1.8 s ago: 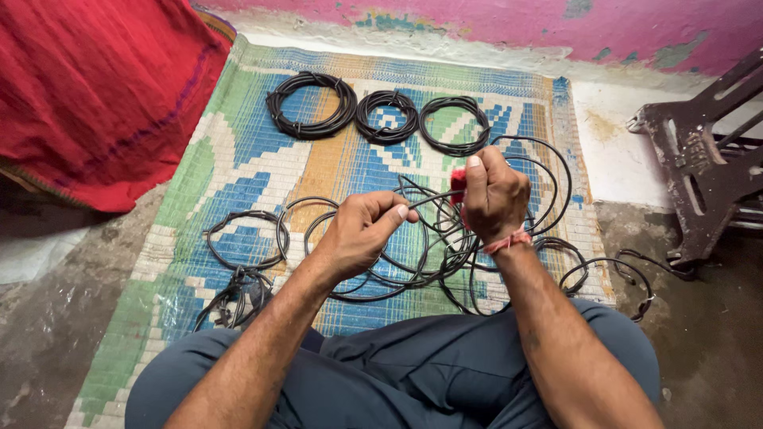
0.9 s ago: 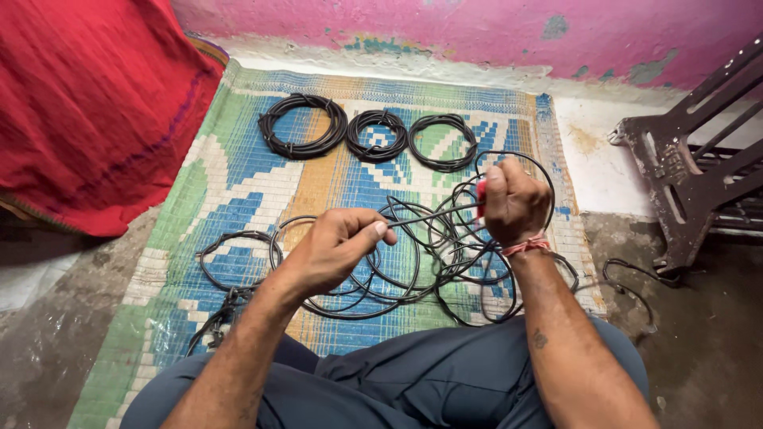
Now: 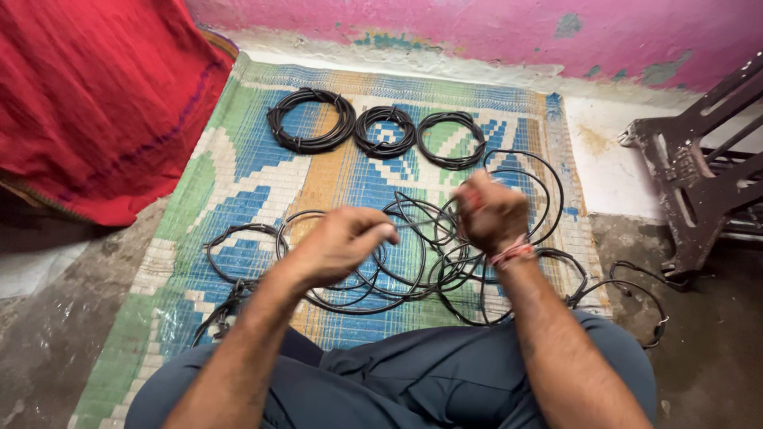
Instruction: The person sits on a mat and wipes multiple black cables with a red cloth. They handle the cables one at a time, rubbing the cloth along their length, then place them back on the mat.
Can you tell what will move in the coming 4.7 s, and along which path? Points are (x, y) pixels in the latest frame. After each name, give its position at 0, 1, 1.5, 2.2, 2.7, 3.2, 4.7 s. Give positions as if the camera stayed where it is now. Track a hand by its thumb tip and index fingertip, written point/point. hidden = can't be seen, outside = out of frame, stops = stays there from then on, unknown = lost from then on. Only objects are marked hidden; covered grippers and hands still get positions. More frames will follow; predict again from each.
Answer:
red cloth with white spots: (470, 199) (474, 208) (420, 215) (493, 189) (471, 199) (419, 201) (479, 149)
long loose black cable: (427, 222) (435, 216) (460, 241) (460, 254) (451, 249) (467, 235) (444, 182)
left hand: (383, 237)/(389, 247) (394, 234)/(397, 252) (393, 222)/(400, 218) (442, 262)/(433, 282) (443, 259)/(439, 285) (414, 223)/(410, 264) (429, 186)/(426, 207)
right hand: (448, 194)/(468, 207) (494, 175)/(483, 190) (402, 236)/(391, 233) (494, 173)/(473, 176) (500, 182)/(454, 180) (441, 195)/(414, 197) (490, 119)/(474, 114)

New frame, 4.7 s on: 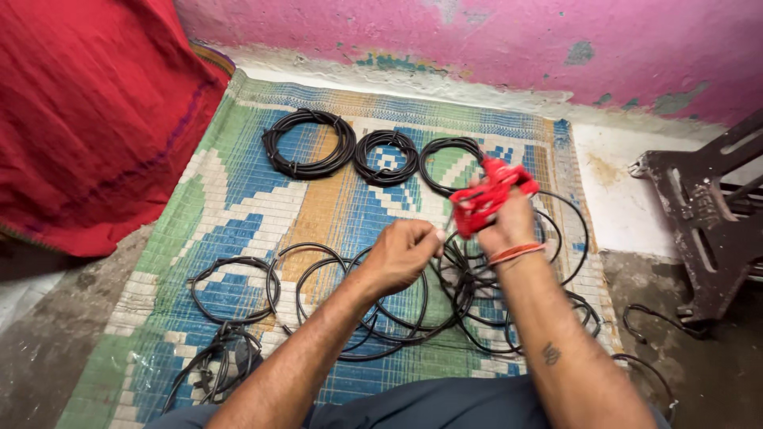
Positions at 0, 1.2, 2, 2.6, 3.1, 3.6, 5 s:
red cloth with white spots: (486, 194) (461, 215) (459, 213) (420, 227) (426, 229) (434, 226) (451, 222)
long loose black cable: (448, 229) (432, 224) (431, 223) (479, 256) (408, 247) (410, 239) (419, 224)
left hand: (432, 234)/(428, 256) (431, 242)/(411, 265) (421, 233)/(405, 256) (415, 248)/(411, 268) (405, 255)/(395, 273) (405, 256)/(393, 275) (405, 236)/(382, 248)
right hand: (499, 163)/(482, 157) (472, 186)/(457, 181) (465, 189)/(447, 197) (436, 206)/(420, 210) (435, 211)/(422, 216) (440, 201)/(425, 202) (459, 205)/(458, 217)

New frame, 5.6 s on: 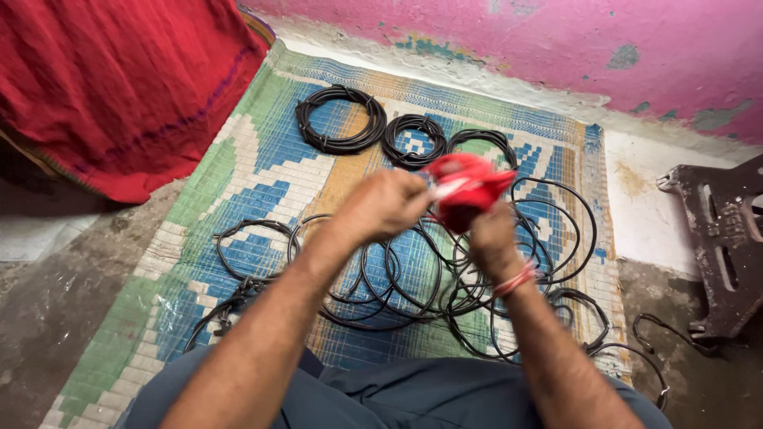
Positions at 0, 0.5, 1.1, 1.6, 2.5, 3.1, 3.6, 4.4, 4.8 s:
red cloth with white spots: (467, 187) (440, 220) (513, 208) (512, 204) (466, 206) (512, 194) (539, 202) (530, 198) (527, 192)
long loose black cable: (459, 256) (462, 286) (447, 182) (453, 191) (444, 203) (467, 252) (451, 171) stops
left hand: (435, 199)/(417, 199) (437, 185)/(413, 206) (409, 161)/(389, 185) (416, 153)/(395, 185) (438, 182)/(416, 203) (393, 136)/(376, 171) (377, 125)/(356, 160) (388, 136)/(369, 170) (399, 141)/(383, 168)
right hand: (468, 199)/(452, 186) (437, 216)/(461, 200) (483, 185)/(496, 190) (480, 201)/(498, 196) (475, 200)/(479, 201) (501, 184)/(512, 182) (516, 183)/(525, 183) (507, 185)/(528, 179) (509, 182)/(523, 177)

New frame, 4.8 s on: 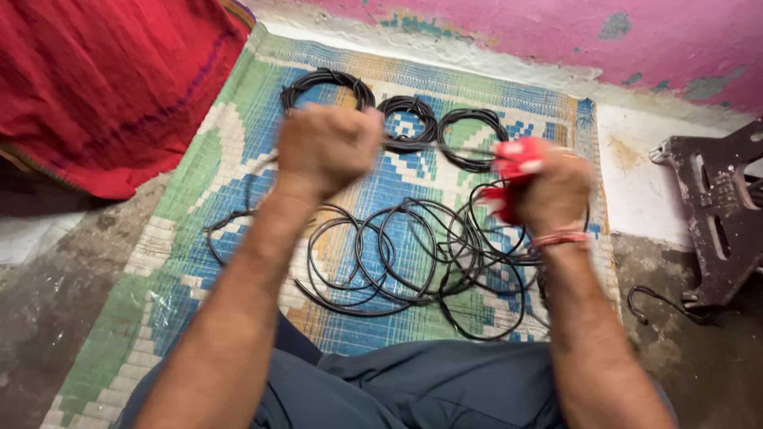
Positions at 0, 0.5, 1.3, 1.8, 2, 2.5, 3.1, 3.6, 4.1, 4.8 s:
red cloth with white spots: (514, 170) (551, 165) (510, 167) (536, 166) (448, 196) (464, 182) (508, 172) (471, 180) (451, 197) (530, 175)
long loose black cable: (439, 148) (438, 143) (464, 246) (430, 144) (325, 191) (431, 177) (430, 157) (430, 178) (328, 193) (432, 145)
left hand: (380, 123)/(366, 153) (345, 105)/(329, 148) (382, 128)/(364, 165) (366, 106)/(350, 139) (432, 166)/(405, 190) (411, 147)/(389, 179) (377, 117)/(356, 156) (410, 149)/(385, 183) (431, 164)/(408, 190) (353, 109)/(341, 149)
right hand: (495, 162)/(509, 156) (511, 154)/(541, 146) (500, 169)/(514, 168) (503, 157)/(520, 149) (461, 177)/(470, 172) (462, 176)/(476, 171) (482, 167)/(494, 158) (464, 174)/(480, 168) (456, 179)/(466, 178) (506, 156)/(524, 160)

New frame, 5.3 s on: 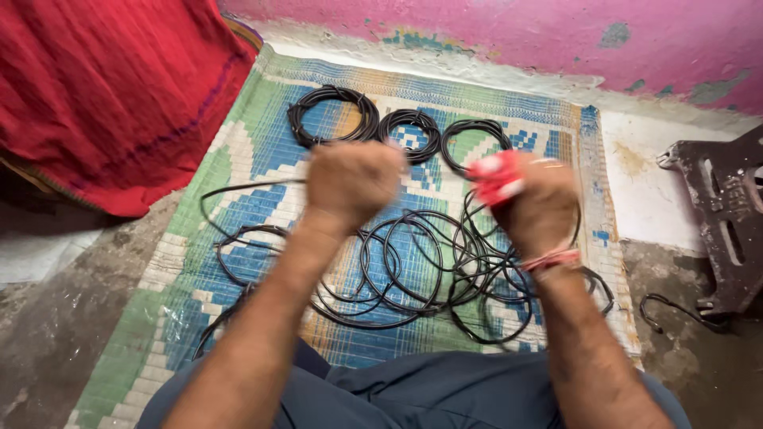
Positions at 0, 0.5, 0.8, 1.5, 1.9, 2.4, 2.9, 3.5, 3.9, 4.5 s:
red cloth with white spots: (495, 178) (451, 200) (532, 179) (491, 182) (494, 174) (534, 170) (514, 176) (444, 206) (446, 206) (521, 167)
long loose black cable: (292, 181) (322, 190) (443, 158) (296, 170) (291, 161) (447, 155) (433, 149) (325, 194) (327, 191) (285, 171)
left hand: (393, 151)/(377, 180) (422, 167)/(398, 192) (379, 132)/(358, 169) (412, 151)/(392, 184) (403, 135)/(384, 178) (382, 128)/(364, 173) (361, 124)/(351, 164) (425, 168)/(405, 198) (425, 172)/(402, 198) (394, 144)/(374, 181)
right hand: (480, 178)/(497, 182) (466, 185)/(476, 189) (514, 159)/(527, 155) (490, 166)/(487, 169) (480, 162)/(484, 166) (506, 158)/(524, 154) (497, 158)/(517, 163) (445, 184)/(456, 182) (450, 188)/(467, 191) (497, 157)/(515, 160)

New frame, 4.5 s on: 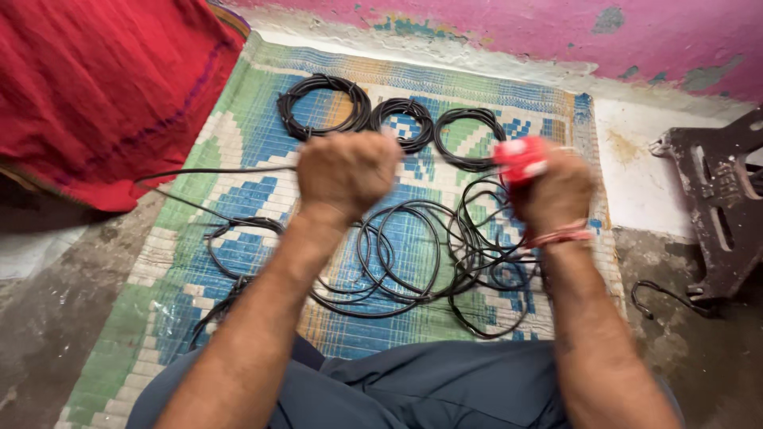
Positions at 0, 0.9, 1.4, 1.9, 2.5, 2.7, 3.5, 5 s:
red cloth with white spots: (519, 161) (515, 169) (522, 165) (443, 195) (519, 161) (444, 199) (473, 179) (451, 192)
long loose black cable: (280, 168) (447, 165) (450, 167) (453, 265) (432, 153) (451, 264) (430, 180) (430, 190)
left hand: (391, 139)/(371, 177) (400, 151)/(380, 182) (405, 145)/(385, 184) (415, 155)/(396, 183) (371, 134)/(355, 167) (423, 168)/(401, 190) (402, 146)/(383, 185) (412, 159)/(395, 191)
right hand: (495, 151)/(513, 154) (488, 167)/(509, 174) (495, 152)/(516, 158) (481, 163)/(490, 164) (487, 174)/(507, 160) (449, 182)/(461, 186) (468, 171)/(472, 172) (456, 178)/(455, 182)

